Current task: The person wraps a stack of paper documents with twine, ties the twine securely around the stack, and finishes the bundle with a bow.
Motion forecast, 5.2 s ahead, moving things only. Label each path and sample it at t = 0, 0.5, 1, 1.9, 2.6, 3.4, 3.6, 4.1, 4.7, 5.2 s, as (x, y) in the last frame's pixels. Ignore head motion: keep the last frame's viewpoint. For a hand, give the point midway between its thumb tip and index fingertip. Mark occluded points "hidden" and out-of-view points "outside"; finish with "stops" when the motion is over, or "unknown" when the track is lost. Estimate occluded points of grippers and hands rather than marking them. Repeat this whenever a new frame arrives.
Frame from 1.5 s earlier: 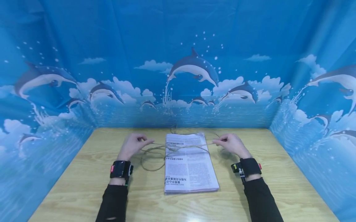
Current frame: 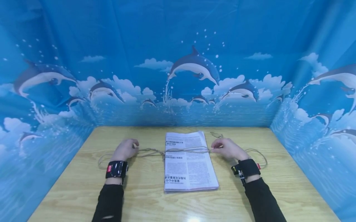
stack of folded newspapers: (189, 160) (189, 160) (189, 160) (189, 160) (189, 160) (188, 160) (187, 160) (187, 160) (182, 160) (184, 155)
length of brown twine: (185, 150) (185, 149) (186, 150) (187, 149) (188, 155) (186, 155) (185, 155) (184, 156) stops
left hand: (137, 148) (141, 150) (124, 143) (171, 148) (160, 157) (162, 150) (162, 151) (162, 157) (161, 158) (158, 160)
right hand: (212, 150) (208, 153) (209, 152) (205, 148) (213, 156) (207, 153) (206, 153) (209, 150) (210, 163) (214, 156)

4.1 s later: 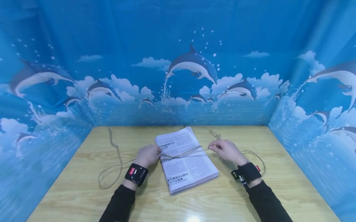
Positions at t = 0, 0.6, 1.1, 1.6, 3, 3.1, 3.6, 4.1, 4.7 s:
left hand: (161, 156) (160, 157) (157, 159) (154, 156) (152, 140) (150, 146) (149, 152) (154, 152) (160, 150)
right hand: (208, 149) (209, 161) (213, 154) (211, 152) (210, 142) (211, 142) (214, 147) (214, 145) (209, 143)

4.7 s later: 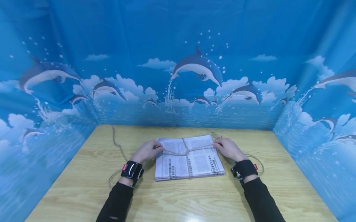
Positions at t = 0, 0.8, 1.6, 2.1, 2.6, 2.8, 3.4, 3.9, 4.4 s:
stack of folded newspapers: (189, 158) (189, 159) (187, 160) (187, 159) (187, 160) (187, 160) (187, 160) (187, 159) (182, 147)
left hand: (163, 151) (162, 158) (157, 156) (159, 152) (160, 149) (159, 149) (161, 150) (160, 145) (156, 135)
right hand: (212, 146) (211, 145) (214, 155) (214, 156) (213, 156) (214, 155) (213, 155) (213, 152) (210, 144)

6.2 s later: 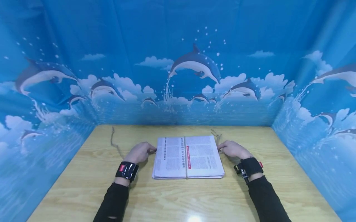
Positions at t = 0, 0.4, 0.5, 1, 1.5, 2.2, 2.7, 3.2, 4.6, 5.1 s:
left hand: (150, 152) (155, 153) (155, 153) (154, 153) (154, 154) (139, 153) (140, 137) (159, 128) (179, 133) (176, 135)
right hand: (219, 150) (220, 157) (219, 158) (216, 152) (218, 152) (233, 149) (240, 130) (223, 123) (175, 137) (178, 137)

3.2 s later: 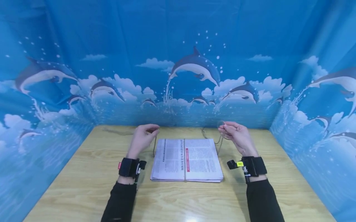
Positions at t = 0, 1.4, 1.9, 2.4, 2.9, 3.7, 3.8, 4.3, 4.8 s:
length of brown twine: (185, 158) (185, 152) (184, 151) (185, 150) (185, 148) (184, 153) (185, 153) (185, 155) (207, 154)
left hand: (158, 129) (179, 134) (175, 136) (176, 138) (178, 140) (188, 114) (193, 110) (219, 100) (227, 126)
right hand: (222, 125) (174, 138) (177, 138) (178, 137) (185, 131) (247, 111) (254, 111) (264, 111) (263, 111)

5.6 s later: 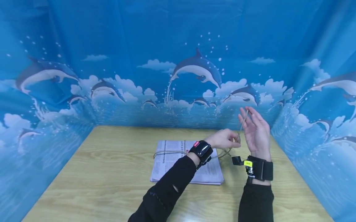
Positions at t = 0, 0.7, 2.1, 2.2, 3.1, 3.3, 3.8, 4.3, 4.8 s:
length of brown twine: (185, 152) (195, 156) (185, 153) (185, 153) (185, 150) (187, 150) (188, 151) (194, 151) (195, 151)
left hand: (239, 145) (228, 118) (134, 107) (132, 113) (168, 139) (183, 151) (184, 155) (189, 153) (190, 153)
right hand: (251, 110) (241, 114) (207, 150) (210, 151) (222, 143) (215, 149) stops

